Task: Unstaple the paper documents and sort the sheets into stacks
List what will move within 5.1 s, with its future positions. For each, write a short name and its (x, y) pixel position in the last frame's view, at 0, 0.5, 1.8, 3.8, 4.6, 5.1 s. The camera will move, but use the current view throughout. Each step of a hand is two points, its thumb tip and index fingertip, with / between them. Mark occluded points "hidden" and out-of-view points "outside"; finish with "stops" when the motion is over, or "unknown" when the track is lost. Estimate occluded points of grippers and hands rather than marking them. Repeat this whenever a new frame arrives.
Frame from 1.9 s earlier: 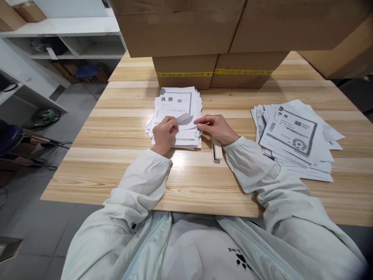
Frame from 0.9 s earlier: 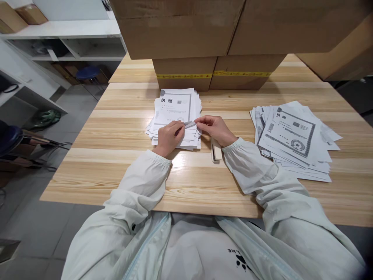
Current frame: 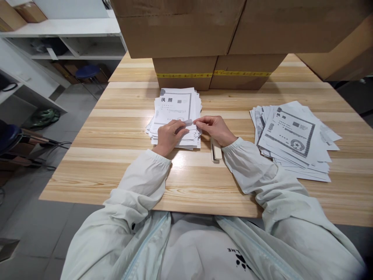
printed certificate sheets: (176, 109) (176, 109) (207, 153) (213, 161) (288, 191) (212, 160)
left hand: (187, 129)/(185, 126) (185, 126)/(186, 127) (192, 139)/(192, 133) unknown
right hand: (195, 124)/(194, 124) (195, 123)/(194, 123) (230, 143)/(225, 137) (231, 150)/(227, 148) (267, 131)/(256, 141) (233, 143)/(235, 151)

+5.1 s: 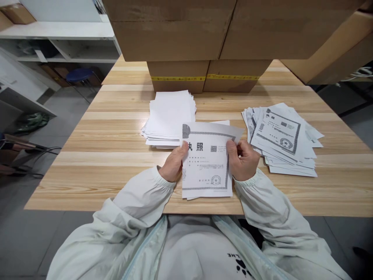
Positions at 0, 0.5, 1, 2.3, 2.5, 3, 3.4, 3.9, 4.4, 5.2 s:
printed certificate sheets: (208, 160) (211, 176) (244, 198) (243, 209) (240, 213) (239, 204) (238, 196) (237, 199) (235, 197) (256, 191)
left hand: (187, 141)/(200, 143) (201, 173)/(205, 169) (197, 184)/(200, 183) (208, 192)/(205, 178) (227, 212)/(223, 199) (224, 200)/(223, 187) (220, 192)/(224, 182) (221, 191)/(224, 181) (222, 192)/(224, 182) (225, 200)/(247, 209)
right hand: (227, 142)/(229, 151) (236, 151)/(237, 151) (260, 185)/(268, 180) (252, 171)/(250, 175) (242, 177)/(245, 184) (233, 166)/(239, 170) (235, 145)/(239, 148) (199, 130)/(199, 137) (198, 133)/(197, 136) unknown

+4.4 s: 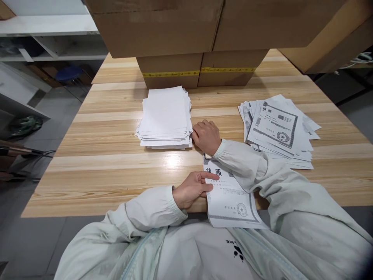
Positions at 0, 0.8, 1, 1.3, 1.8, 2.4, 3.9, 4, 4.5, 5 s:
printed certificate sheets: (231, 194) (251, 189) (265, 173) (311, 106) (276, 123) stops
left hand: (218, 189)/(221, 179) (220, 198)/(242, 207) (218, 189)/(242, 196) (178, 137)/(185, 133) (177, 131)/(175, 123) (174, 124)/(181, 120) (162, 121)/(169, 119) (162, 123)/(169, 123) (170, 122)/(172, 125) (175, 122)/(175, 124)

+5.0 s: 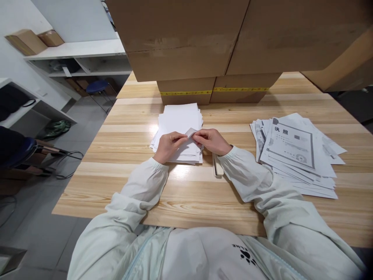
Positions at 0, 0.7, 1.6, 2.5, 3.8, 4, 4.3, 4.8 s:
right hand: (194, 137)/(196, 144) (195, 137)/(196, 144) (194, 136)/(194, 138) (194, 134)/(195, 140) (193, 136)/(195, 140) (193, 137)/(195, 140) (195, 139)/(198, 132) (197, 128)/(199, 139)

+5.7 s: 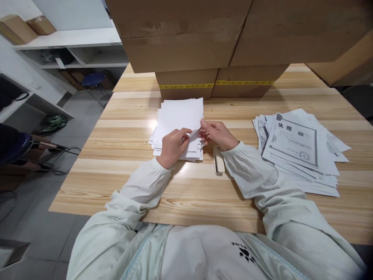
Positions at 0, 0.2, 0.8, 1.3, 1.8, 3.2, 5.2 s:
blank white paper sheets: (180, 120) (180, 118) (178, 117) (180, 121) (179, 122) (187, 129) (226, 160)
left hand: (185, 139)/(191, 133) (193, 142)/(193, 137) (192, 139)/(190, 138) (183, 132)/(181, 115) (177, 134)/(185, 129) (202, 153)/(203, 160) (190, 155)/(185, 152)
right hand: (199, 119)/(199, 132) (196, 127)/(199, 133) (194, 134)/(196, 130) (193, 135)/(185, 134) (204, 129)/(202, 129) (207, 112)/(198, 125) (250, 147)/(240, 149)

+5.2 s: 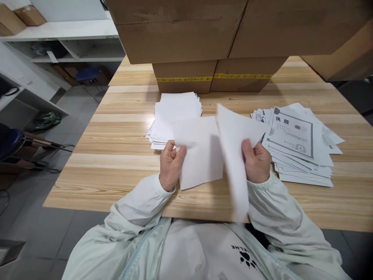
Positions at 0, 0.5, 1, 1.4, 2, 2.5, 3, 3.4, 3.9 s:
blank white paper sheets: (224, 152) (213, 158) (211, 164) (219, 161) (214, 163) (219, 169) (235, 201) (239, 198) (242, 200)
left hand: (189, 147)/(183, 145) (189, 148)/(194, 147) (194, 153)/(198, 149) (191, 164)/(196, 158) (195, 163)/(194, 158) (200, 168)/(200, 158) (213, 195)/(217, 173) (221, 193)/(227, 189) (221, 192)/(228, 187)
right hand: (248, 138)/(238, 141) (236, 143)/(232, 145) (227, 149)/(231, 144) (222, 166)/(223, 163) (219, 165)/(224, 160) (241, 165)/(234, 163) (249, 188)/(252, 173) (250, 182)/(251, 167) (251, 144)/(244, 136)

